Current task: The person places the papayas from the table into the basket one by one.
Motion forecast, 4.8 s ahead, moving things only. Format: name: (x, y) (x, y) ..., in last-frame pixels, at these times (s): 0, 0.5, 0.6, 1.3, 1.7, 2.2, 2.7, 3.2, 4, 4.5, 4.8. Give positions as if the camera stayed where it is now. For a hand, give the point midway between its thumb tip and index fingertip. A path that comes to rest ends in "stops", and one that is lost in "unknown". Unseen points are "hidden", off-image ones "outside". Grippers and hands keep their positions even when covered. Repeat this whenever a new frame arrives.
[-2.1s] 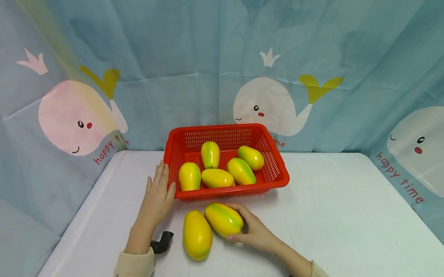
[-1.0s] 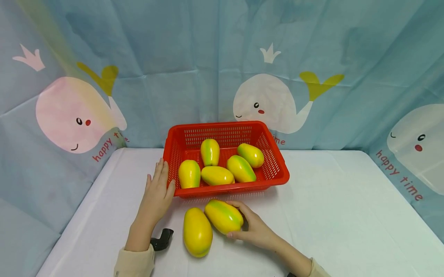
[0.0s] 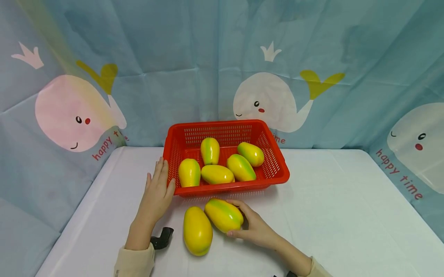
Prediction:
yellow papaya with green stripe: (224, 215) (225, 216) (225, 216) (225, 214) (224, 211) (228, 196) (238, 183) (249, 171) (259, 160) (253, 157) (248, 150)
right hand: (221, 218) (221, 218) (221, 218) (222, 217) (223, 213) (230, 199) (238, 187) (251, 173) (257, 160) (250, 157) (245, 151)

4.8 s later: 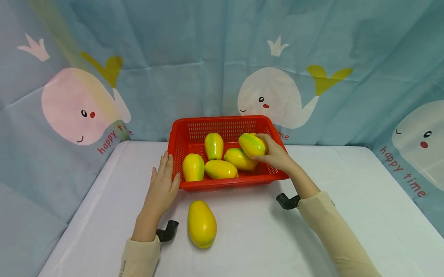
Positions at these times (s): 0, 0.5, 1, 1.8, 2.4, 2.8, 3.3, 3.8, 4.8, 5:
yellow papaya with green stripe: (253, 146) (256, 152) (260, 154) (244, 142) (246, 142) (247, 143) (259, 162) stops
right hand: (249, 147) (253, 151) (257, 154) (244, 141) (248, 140) (249, 139) (255, 141) (257, 146) (232, 182) (226, 190)

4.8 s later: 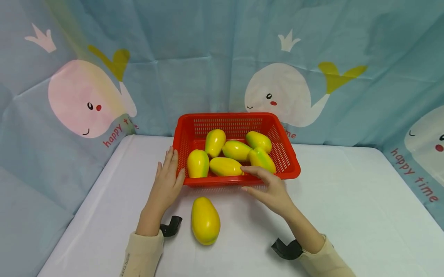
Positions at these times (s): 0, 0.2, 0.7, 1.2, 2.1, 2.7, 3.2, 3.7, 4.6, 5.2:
plain yellow papaya: (205, 221) (205, 221) (205, 221) (206, 220) (211, 212) (211, 212) (211, 212) stops
right hand: (237, 180) (231, 188) (207, 218) (205, 219) (208, 213) stops

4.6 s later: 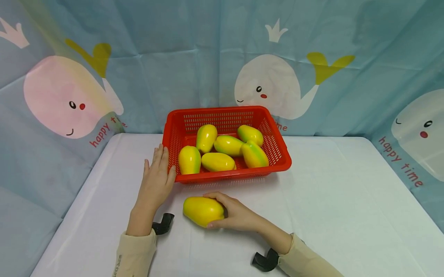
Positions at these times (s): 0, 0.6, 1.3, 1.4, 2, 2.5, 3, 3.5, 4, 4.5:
plain yellow papaya: (203, 212) (204, 212) (206, 208) (208, 207) (228, 172) (235, 150) (232, 147) (227, 146) stops
right hand: (199, 213) (200, 212) (204, 208) (207, 205) (230, 171) (235, 149) (229, 145) (225, 143) (226, 142) (229, 137)

